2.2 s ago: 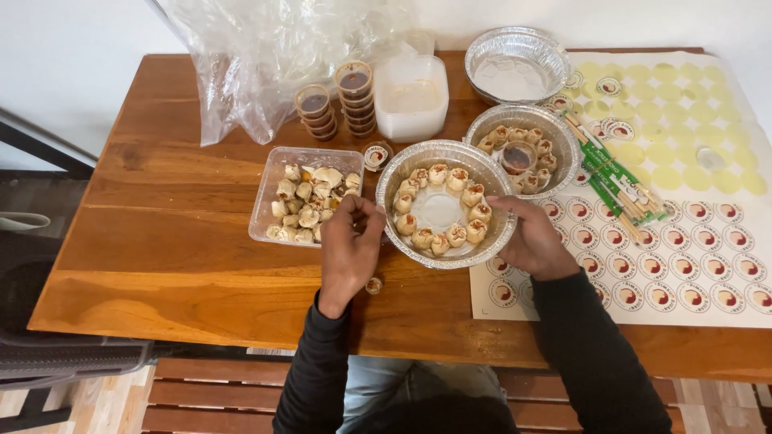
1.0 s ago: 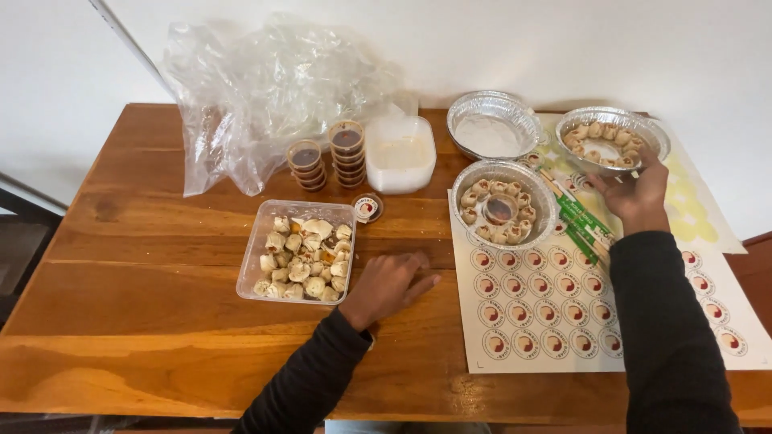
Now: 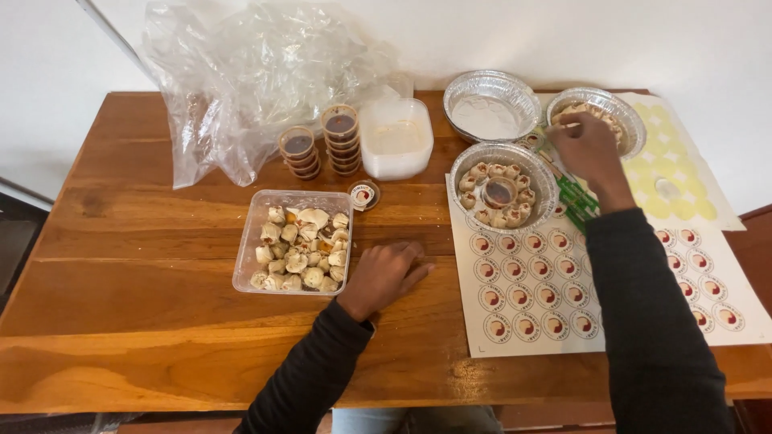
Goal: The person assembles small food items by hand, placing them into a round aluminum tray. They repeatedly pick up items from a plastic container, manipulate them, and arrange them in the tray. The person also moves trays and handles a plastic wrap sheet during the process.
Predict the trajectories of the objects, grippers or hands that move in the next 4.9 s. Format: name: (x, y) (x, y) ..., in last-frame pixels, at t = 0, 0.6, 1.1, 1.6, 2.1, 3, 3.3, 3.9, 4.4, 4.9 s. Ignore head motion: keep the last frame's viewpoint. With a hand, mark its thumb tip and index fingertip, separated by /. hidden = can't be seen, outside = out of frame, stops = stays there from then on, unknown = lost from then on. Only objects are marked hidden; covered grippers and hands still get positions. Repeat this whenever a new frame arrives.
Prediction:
empty round foil tray: (491, 107) (491, 107) (486, 104) (497, 74) (456, 196) (479, 105) (486, 96) (490, 178) (443, 276) (441, 273)
left hand: (428, 268)/(420, 259) (427, 265)/(419, 260) (425, 264)/(418, 259) (427, 259)/(418, 250) (399, 246)/(395, 242) (433, 263)/(424, 257) (432, 260)/(423, 256) (409, 254)/(405, 240) (435, 272)/(426, 268) (443, 282)/(428, 272)
right hand: (546, 134)/(555, 123) (531, 126)/(548, 121) (537, 112)/(545, 115) (552, 94)/(547, 99) (512, 167)/(512, 171) (525, 126)/(531, 130) (529, 104)/(542, 94) (547, 151)/(540, 124) (463, 231)/(458, 213) (512, 239)/(497, 227)

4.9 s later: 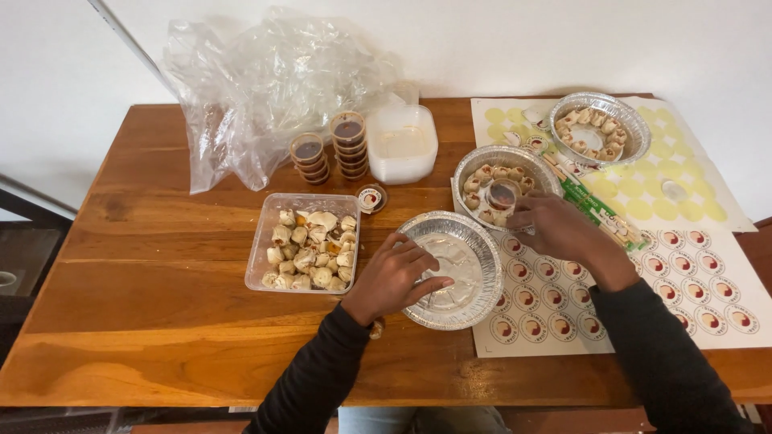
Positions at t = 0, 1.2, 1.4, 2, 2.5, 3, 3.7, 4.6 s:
foil tray with ring of dumplings: (598, 130) (598, 130) (598, 130) (594, 123) (586, 112) stops
foil tray with dumplings and sauce cup: (505, 188) (495, 115) stops
empty round foil tray: (446, 270) (447, 267) (448, 269) (451, 266) (450, 265) (449, 262) (449, 248) (441, 270)
left hand: (449, 281)/(434, 271) (449, 283)/(435, 273) (449, 283)/(435, 273) (450, 281)/(433, 270) (452, 279)/(433, 270) (430, 253)/(426, 254) (407, 249)/(401, 216) (388, 342)/(374, 327)
right hand: (517, 240)/(503, 228) (493, 151)/(487, 148) (493, 155)/(488, 149) (565, 150)/(571, 153) (564, 141)/(560, 131) (487, 228)/(488, 217) (494, 236)/(492, 217) (501, 231)/(496, 237)

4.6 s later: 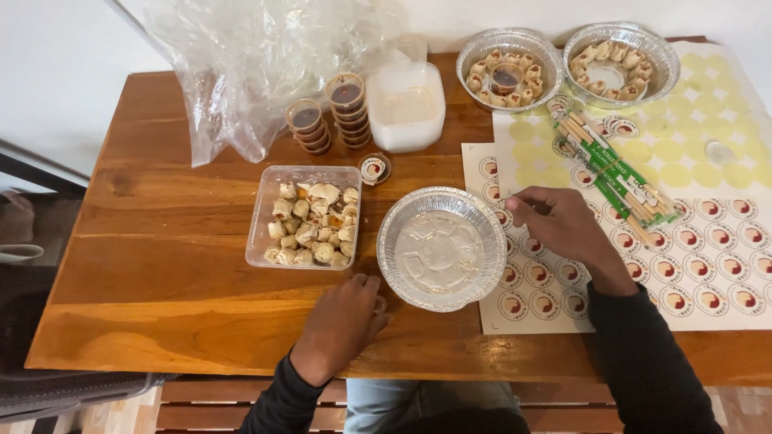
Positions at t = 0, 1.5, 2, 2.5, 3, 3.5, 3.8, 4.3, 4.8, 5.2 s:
small dumpling with orange topping: hidden (460, 202) (454, 212) (454, 201) (452, 205) (449, 219) (449, 218) (447, 221) (449, 227) (451, 226)
left hand: (388, 317)/(374, 302) (453, 206)/(454, 193) (449, 208)/(451, 196) (453, 210)/(450, 190) (455, 217)/(454, 188) (460, 233)/(460, 203) (459, 230)/(456, 204) (460, 231)/(451, 207) (467, 239)/(461, 213) (469, 238)/(465, 213)
right hand: (510, 203)/(505, 208) (468, 206)/(462, 194) (462, 212)/(459, 200) (457, 214)/(463, 180) (467, 215)/(478, 168) (463, 221)/(464, 177) (483, 211)/(470, 169) (462, 225)/(460, 184) (461, 233)/(459, 178) (464, 237)/(461, 178)

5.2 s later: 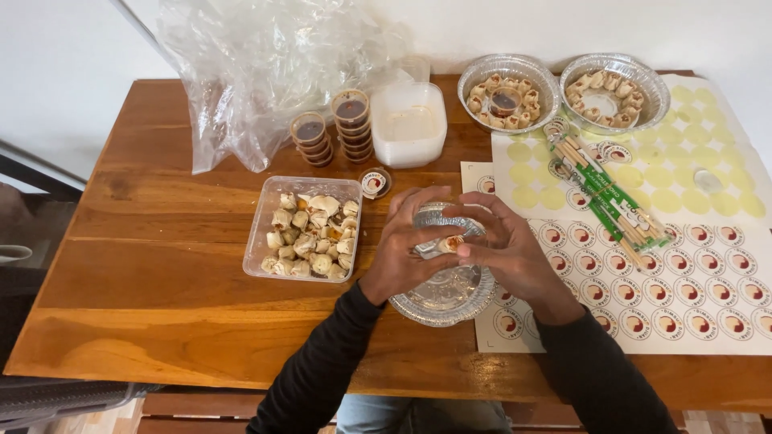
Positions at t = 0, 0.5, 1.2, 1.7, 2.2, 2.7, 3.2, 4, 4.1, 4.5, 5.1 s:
left hand: (469, 255)/(465, 231) (468, 258)/(467, 231) (461, 247)/(458, 229) (465, 245)/(453, 224) (459, 244)/(453, 225) stops
right hand: (463, 255)/(461, 197) (464, 252)/(464, 194) (463, 246)/(460, 192) (461, 240)/(447, 225) (461, 238)/(444, 228) (461, 240)/(443, 233) (463, 233)/(453, 241) (458, 235)/(445, 236) (458, 236)/(442, 234) (457, 236)/(437, 227) (460, 237)/(442, 237)

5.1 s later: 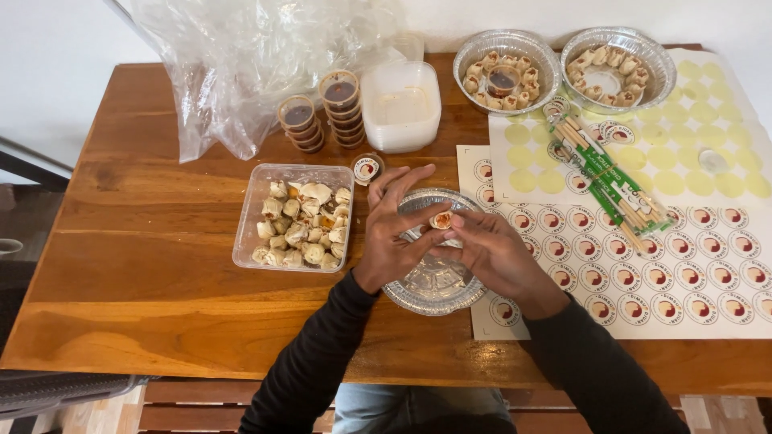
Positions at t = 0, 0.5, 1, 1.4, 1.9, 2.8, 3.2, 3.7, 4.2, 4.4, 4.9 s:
small dumpling with orange topping: (442, 219) (442, 220) (442, 223) (438, 216) (453, 221) (456, 234) stops
left hand: (451, 230)/(448, 207) (454, 232)/(451, 205) (452, 232)/(451, 210) (444, 224)/(442, 206) (439, 242)/(442, 214) (434, 270)/(430, 249) stops
right hand: (456, 223)/(438, 223) (458, 221)/(446, 225) (454, 224)/(440, 225) (443, 230)/(451, 196) (451, 228)/(451, 209) (454, 242)/(452, 228) stops

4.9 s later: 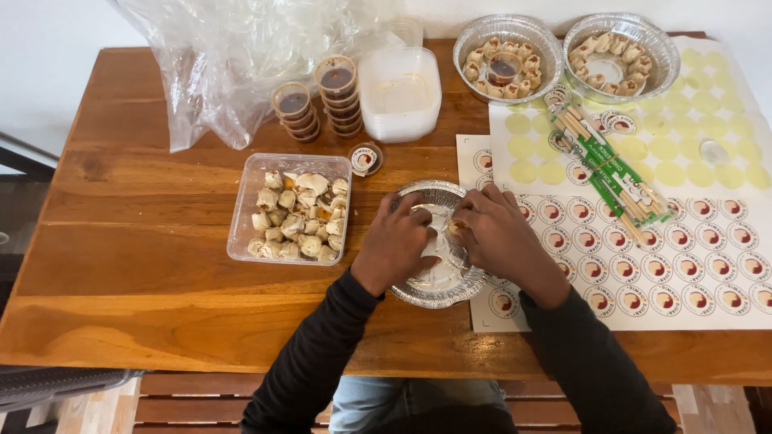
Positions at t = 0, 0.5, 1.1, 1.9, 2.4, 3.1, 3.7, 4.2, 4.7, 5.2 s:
small dumpling with orange topping: hidden hidden hidden (294, 231) (425, 220) (455, 224) (426, 257) (432, 268) (423, 263) (420, 265)
left hand: (434, 262)/(430, 240) (358, 196)/(366, 177) (296, 238)/(306, 216) (312, 261)/(312, 237) (427, 231)/(427, 209) (442, 229)/(455, 227) (476, 263)/(455, 255) (472, 279)/(459, 279) (462, 276)/(449, 269) (456, 281)/(448, 279)
right hand: (458, 232)/(457, 221) (458, 233)/(451, 214) (451, 236)/(446, 206) (452, 235)/(445, 209) (460, 216)/(449, 192) (458, 236)/(456, 213) (423, 269)/(416, 251) (442, 282)/(419, 256) (414, 281)/(420, 258) (416, 287)/(415, 247)

